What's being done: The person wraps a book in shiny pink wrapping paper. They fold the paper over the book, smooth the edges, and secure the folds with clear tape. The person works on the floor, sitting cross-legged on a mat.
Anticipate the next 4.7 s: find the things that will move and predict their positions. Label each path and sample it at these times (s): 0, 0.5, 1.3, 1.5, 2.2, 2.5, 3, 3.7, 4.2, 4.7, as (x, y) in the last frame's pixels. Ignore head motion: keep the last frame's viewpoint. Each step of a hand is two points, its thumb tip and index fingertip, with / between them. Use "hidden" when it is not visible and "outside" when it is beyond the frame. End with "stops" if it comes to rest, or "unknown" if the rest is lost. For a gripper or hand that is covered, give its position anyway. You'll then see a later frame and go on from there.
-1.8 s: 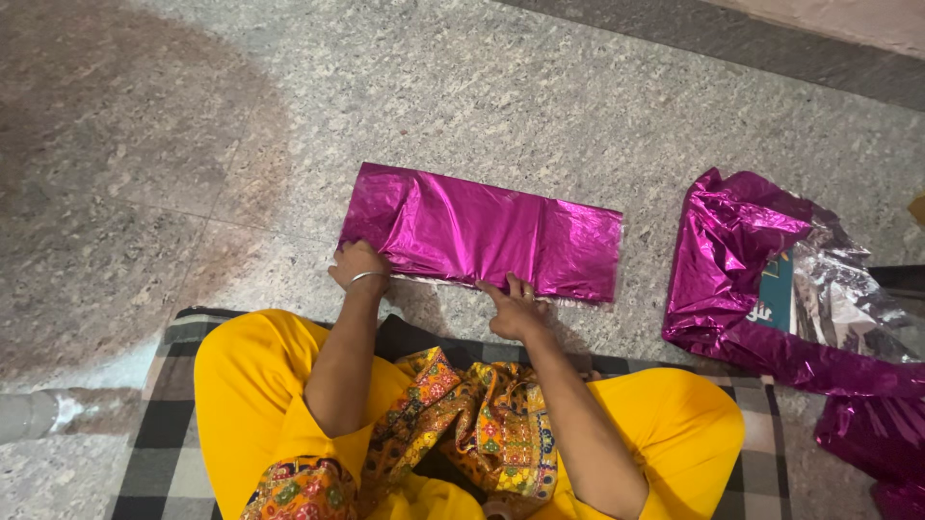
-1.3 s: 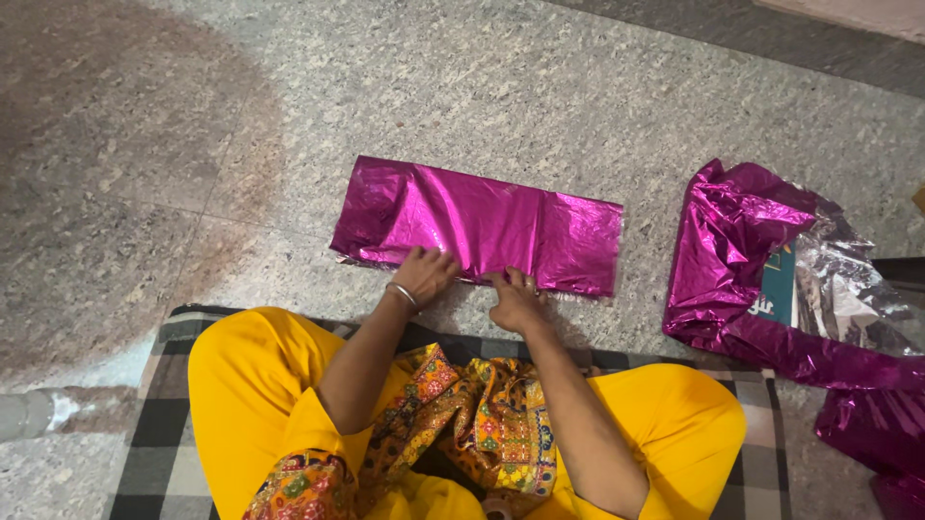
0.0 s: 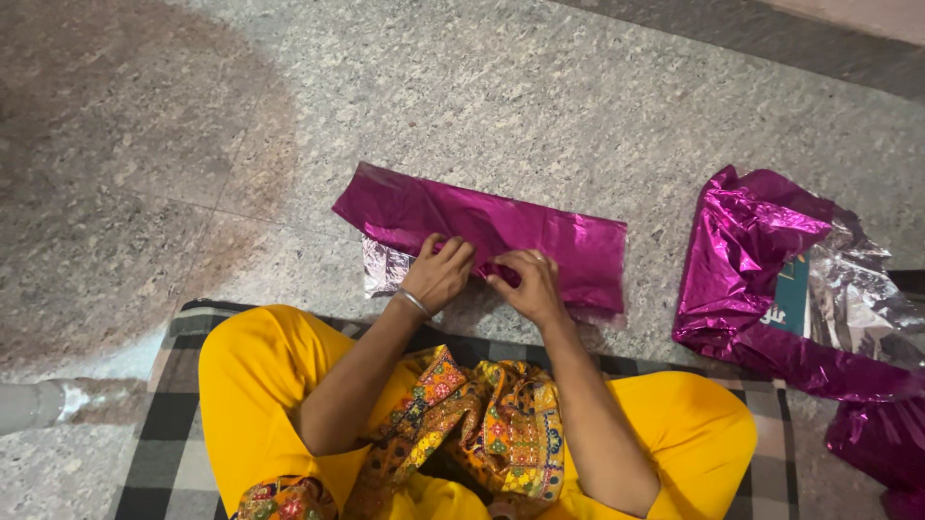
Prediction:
left hand: (464, 273)/(469, 256) (457, 293)/(465, 280) (442, 280)/(451, 271) (449, 284)/(450, 277) (444, 277)/(451, 267) (458, 281)/(463, 278) (288, 257)/(273, 245) (318, 200)/(311, 208) (335, 204)/(328, 204) (301, 203)/(297, 204)
right hand: (488, 283)/(495, 263) (484, 289)/(491, 275) (505, 300)/(508, 295) (505, 299)/(511, 296) (505, 295)/(520, 295) (507, 295)/(522, 294) (511, 298)/(526, 296) stops

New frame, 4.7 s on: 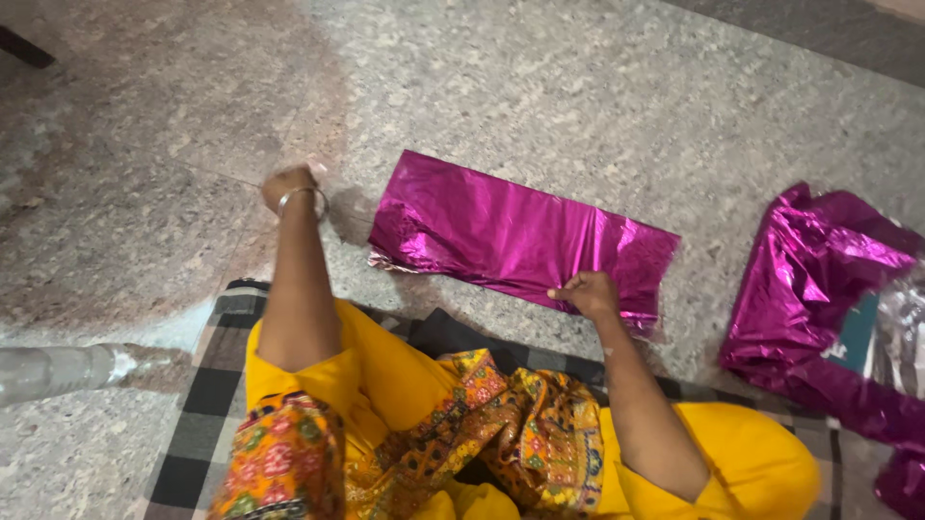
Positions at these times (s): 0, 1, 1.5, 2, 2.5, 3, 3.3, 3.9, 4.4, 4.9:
left hand: (339, 176)/(334, 176) (551, 288)/(538, 280) (548, 286)/(529, 258) (537, 230)/(536, 231) (429, 160)/(433, 155) (385, 147)/(381, 147) (340, 131)/(346, 134) (435, 289)/(457, 234) (442, 256)/(454, 233) (437, 255)/(435, 251)
right hand: (550, 294)/(567, 292) (549, 289)/(563, 287) (549, 288)/(564, 287) (548, 288)/(565, 288) (546, 295)/(562, 294) (552, 297)/(570, 296) (554, 295)/(572, 294) (568, 271)/(579, 271) (497, 293)/(500, 268) (509, 275)/(520, 270)

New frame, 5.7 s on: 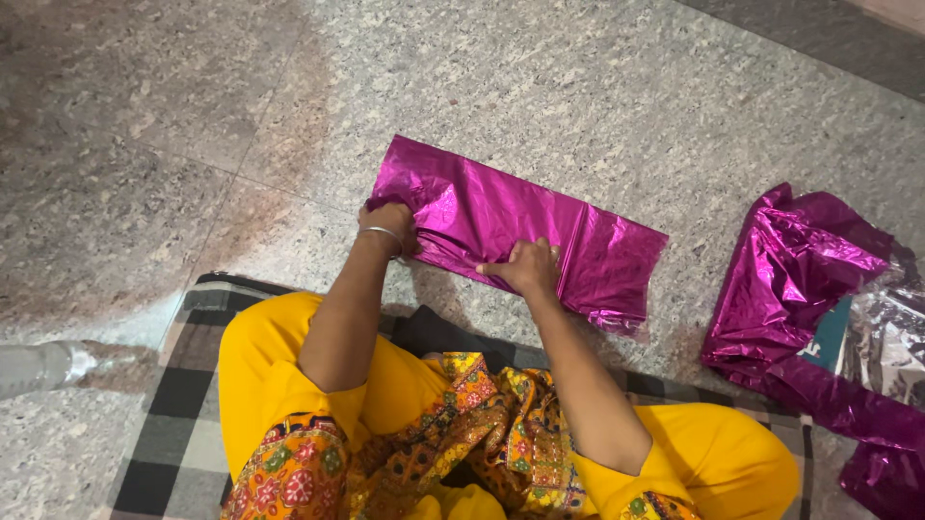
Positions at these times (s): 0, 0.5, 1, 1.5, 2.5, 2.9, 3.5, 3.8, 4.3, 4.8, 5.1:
book wrapped in shiny pink paper: (513, 233) (514, 229) (513, 229) (513, 228) (509, 229) (509, 228) (510, 229) (512, 230) (508, 225) (512, 221) (525, 207)
left hand: (417, 251)/(407, 229) (409, 183)/(401, 178) (465, 250)/(463, 250) (469, 258)/(464, 261) (459, 256)/(454, 251) (452, 250)/(439, 246) (453, 252)/(417, 230) (430, 222)/(412, 230) (384, 225)/(344, 230) (383, 235)/(373, 240) (445, 273)/(436, 281)
right hand: (479, 273)/(518, 266) (477, 271)/(516, 261) (480, 268)/(518, 260) (480, 267)/(520, 259) (466, 267)/(518, 245) (466, 267)/(517, 251) (468, 268)/(519, 249) (484, 255)/(513, 256) (568, 278)/(567, 266) (554, 286)/(550, 253) (564, 268)/(569, 245)

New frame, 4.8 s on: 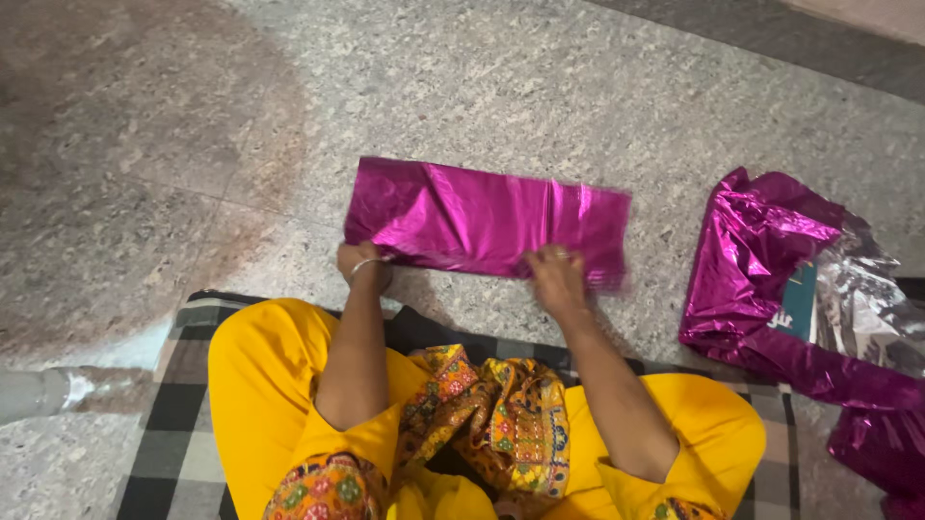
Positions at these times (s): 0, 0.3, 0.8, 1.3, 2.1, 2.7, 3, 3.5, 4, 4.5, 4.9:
book wrapped in shiny pink paper: (486, 221) (498, 207) (522, 196) (529, 193) (512, 187) (515, 188) (513, 182) stops
left hand: (364, 245)/(355, 252) (426, 277)/(419, 287) (426, 275)/(425, 268) (466, 260)/(480, 249) (447, 282)/(450, 260) (473, 250)/(468, 244) (470, 243)/(469, 245) (498, 283)/(478, 254) (497, 272)/(497, 267) (480, 261)/(477, 253) (474, 264)/(470, 263)
right hand: (531, 281)/(524, 251) (537, 261)/(541, 239) (538, 282)/(535, 268) (545, 278)/(540, 257) (550, 270)/(549, 267) (540, 262)/(563, 227) (502, 272)/(514, 258) (506, 261)/(510, 263) (519, 275)/(504, 244) (508, 261)/(513, 251) (505, 255)/(514, 244)

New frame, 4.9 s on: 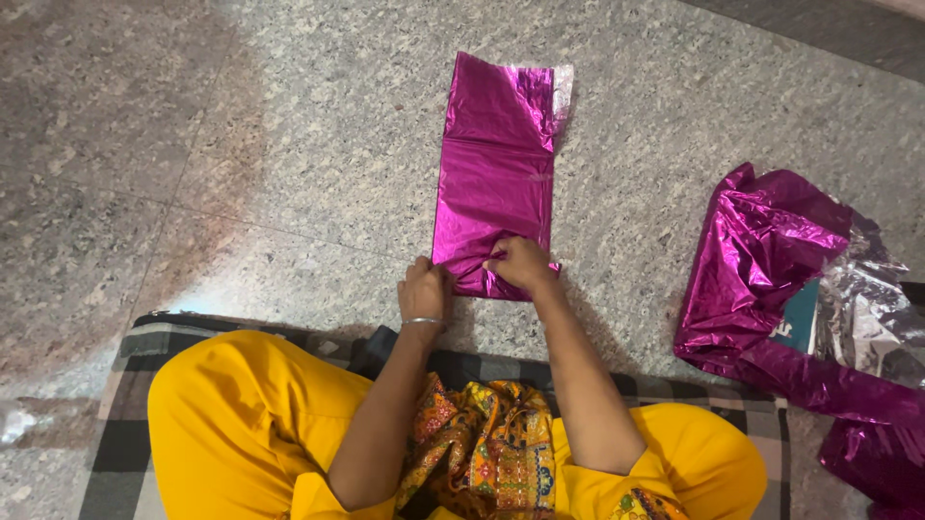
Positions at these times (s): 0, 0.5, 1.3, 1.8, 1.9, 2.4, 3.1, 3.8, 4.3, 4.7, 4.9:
book wrapped in shiny pink paper: (497, 183) (499, 187) (490, 181) (487, 180) (488, 180) (488, 180) (492, 183) (491, 179) (483, 189) (477, 201) (477, 201)
left hand: (450, 278)/(445, 277) (488, 274)/(486, 263) (495, 263)/(491, 265) (496, 267)/(493, 255) (497, 270)/(496, 255) (497, 270)/(497, 255) (508, 275)/(496, 250) (502, 258)/(491, 251) (475, 265)/(428, 227) (447, 266)/(421, 249) (412, 267)/(416, 253)
right hand: (483, 266)/(494, 252) (564, 255)/(587, 245) (562, 270)/(580, 271) (506, 293)/(534, 265) (511, 294)/(531, 272) (522, 287)/(524, 277) (517, 273)/(510, 272) (519, 280)/(524, 270) (527, 292)/(525, 272) (509, 319)/(480, 284) (509, 315)/(477, 278)

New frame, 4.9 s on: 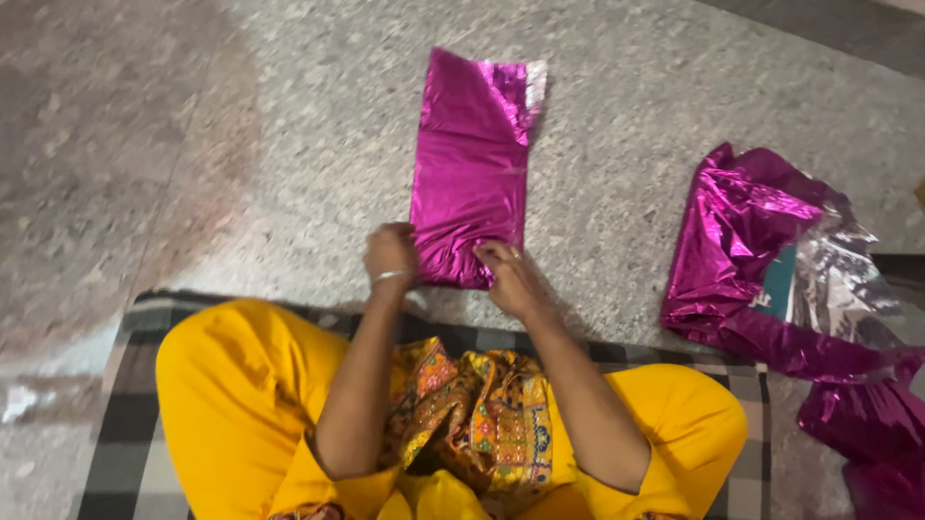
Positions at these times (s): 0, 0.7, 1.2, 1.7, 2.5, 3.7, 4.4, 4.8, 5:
left hand: (410, 241)/(413, 228) (478, 305)/(478, 262) (478, 291)/(470, 250) (442, 253)/(455, 228) (539, 328)/(560, 316) (442, 244)/(438, 237) (435, 256)/(436, 249) (444, 244)/(447, 238) (451, 242)/(447, 237)
right hand: (503, 283)/(472, 247) (482, 261)/(465, 245) (499, 259)/(478, 246) (483, 270)/(465, 239) (486, 258)/(469, 242) (484, 262)/(465, 238) (458, 240)/(477, 243) (460, 239)/(476, 241) (467, 237)/(474, 241)

